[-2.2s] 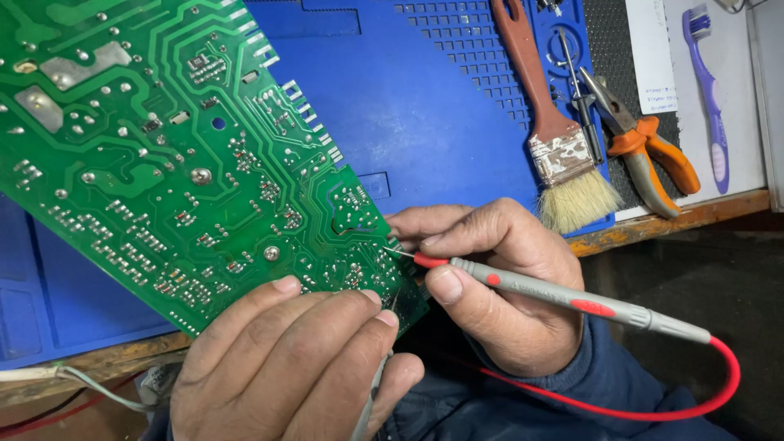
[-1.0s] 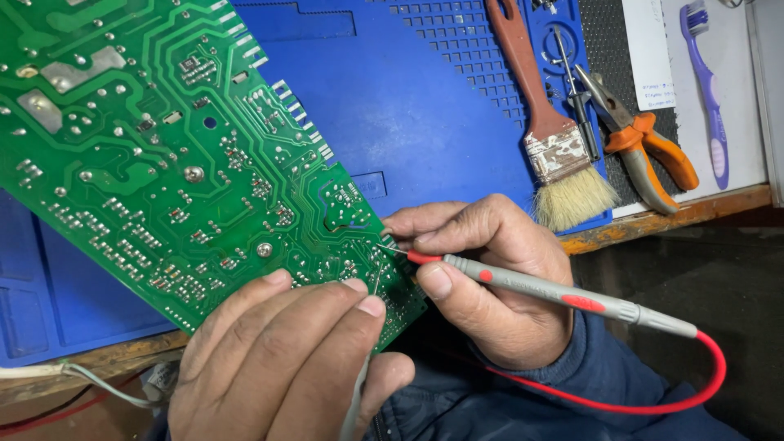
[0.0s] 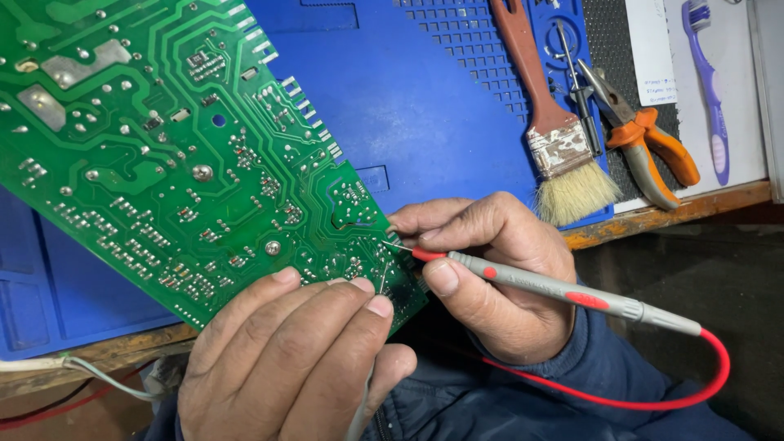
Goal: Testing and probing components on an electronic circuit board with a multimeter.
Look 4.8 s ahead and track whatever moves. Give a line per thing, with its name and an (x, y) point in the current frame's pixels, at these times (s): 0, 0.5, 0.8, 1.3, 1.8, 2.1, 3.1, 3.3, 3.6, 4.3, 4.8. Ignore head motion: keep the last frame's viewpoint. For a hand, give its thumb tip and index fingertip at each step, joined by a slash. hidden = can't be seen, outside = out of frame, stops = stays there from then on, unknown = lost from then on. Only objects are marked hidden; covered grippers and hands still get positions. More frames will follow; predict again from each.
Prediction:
red and grey multimeter probe: (551, 288) (550, 294) (546, 300) (547, 301) (545, 300) stops
black and grey multimeter probe: (359, 410) (360, 414) (353, 386) (352, 386) (350, 380) (348, 381) (338, 389) (337, 389) (338, 387) (339, 385) (316, 393)
left hand: (405, 355)/(382, 310) (410, 365)/(385, 312) (390, 347)/(367, 295) (387, 340)/(364, 290) (386, 334)/(363, 284) (381, 329)/(363, 282) (374, 351)/(355, 306) (372, 348)/(351, 304) (370, 347)/(353, 302) (370, 341)/(356, 298) (346, 352)/(336, 315)

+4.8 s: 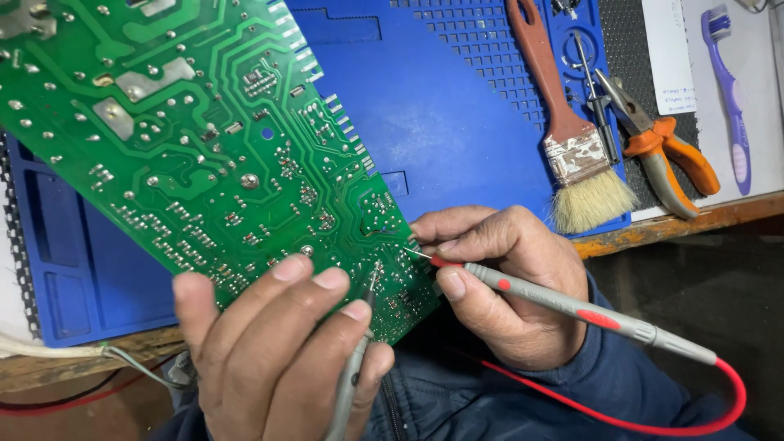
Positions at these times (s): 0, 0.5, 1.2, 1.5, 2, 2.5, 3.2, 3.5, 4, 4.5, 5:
green circuit board: (222, 152) (227, 152) (229, 152) (231, 151) (235, 152) (237, 151) (236, 147) (233, 136) (241, 147) stops
black and grey multimeter probe: (344, 394) (328, 389) (333, 386) (335, 384) (336, 383) (336, 385) (336, 371) (345, 364) (350, 365) stops
left hand: (373, 355)/(362, 320) (364, 355)/(341, 312) (368, 353)/(346, 311) (370, 352)/(348, 310) (371, 353)/(348, 311) (370, 356)/(347, 311) (367, 345)/(345, 304) (367, 338)/(351, 301) (375, 343)/(355, 306) stops
right hand: (446, 272)/(453, 259) (447, 275)/(452, 260) (444, 279)/(446, 256) (445, 281)/(444, 256) (447, 282)/(447, 257) (442, 283)/(446, 261) (446, 289)/(447, 265) stops

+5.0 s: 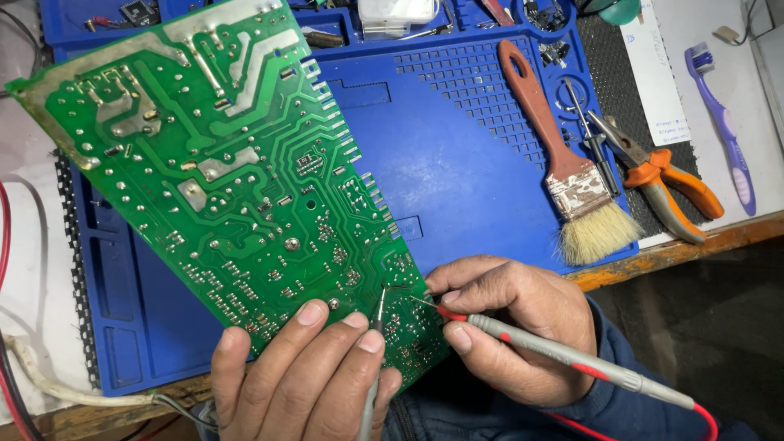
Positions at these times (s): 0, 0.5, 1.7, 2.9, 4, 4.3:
red and grey multimeter probe: (559, 353) (554, 358) (554, 368) stops
black and grey multimeter probe: (369, 405) (368, 405) (391, 373) (391, 367) stops
left hand: (390, 379)/(374, 344) (391, 387)/(372, 343) (400, 331)/(386, 302) (404, 316)/(389, 292) (401, 314)/(387, 291) (397, 315)/(385, 290)

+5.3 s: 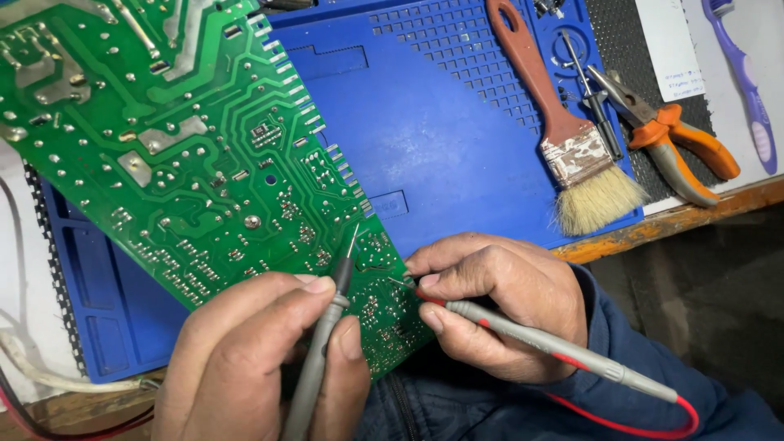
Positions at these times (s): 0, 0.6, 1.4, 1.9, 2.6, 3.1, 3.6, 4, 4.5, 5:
black and grey multimeter probe: (315, 361) (304, 405) (324, 376) (341, 362) stops
left hand: (345, 323)/(321, 286) (330, 348)/(333, 340) (342, 326)/(337, 305) (370, 316)/(349, 286) (380, 310)/(346, 275) (396, 313)/(339, 271) (382, 311)/(345, 277) (382, 312)/(345, 279) (383, 328)/(346, 289) (382, 315)/(346, 281)

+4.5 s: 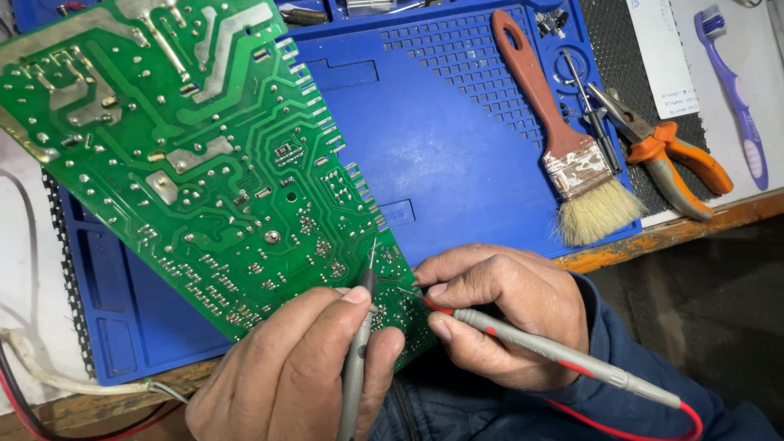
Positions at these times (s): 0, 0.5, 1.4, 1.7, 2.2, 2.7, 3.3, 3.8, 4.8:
left hand: (392, 333)/(356, 295) (392, 321)/(356, 287) (390, 337)/(360, 298) (377, 334)/(356, 300) (377, 329)/(355, 296) (381, 342)/(367, 307) stops

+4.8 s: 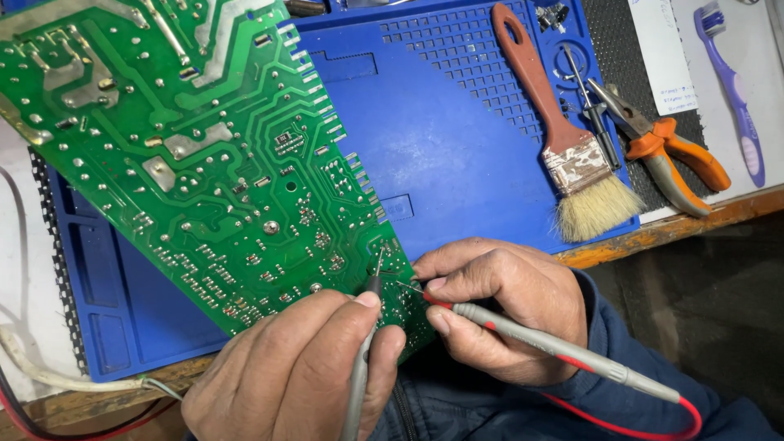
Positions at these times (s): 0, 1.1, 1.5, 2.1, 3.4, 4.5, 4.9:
black and grey multimeter probe: (359, 374) (367, 372) (363, 381) (364, 378) (361, 380) (354, 388) (347, 395)
left hand: (389, 327)/(369, 298) (418, 341)/(377, 283) (414, 359)/(377, 296) (413, 353)/(376, 292) (408, 355)/(373, 299) (401, 363)/(370, 308) (387, 360)/(365, 311)

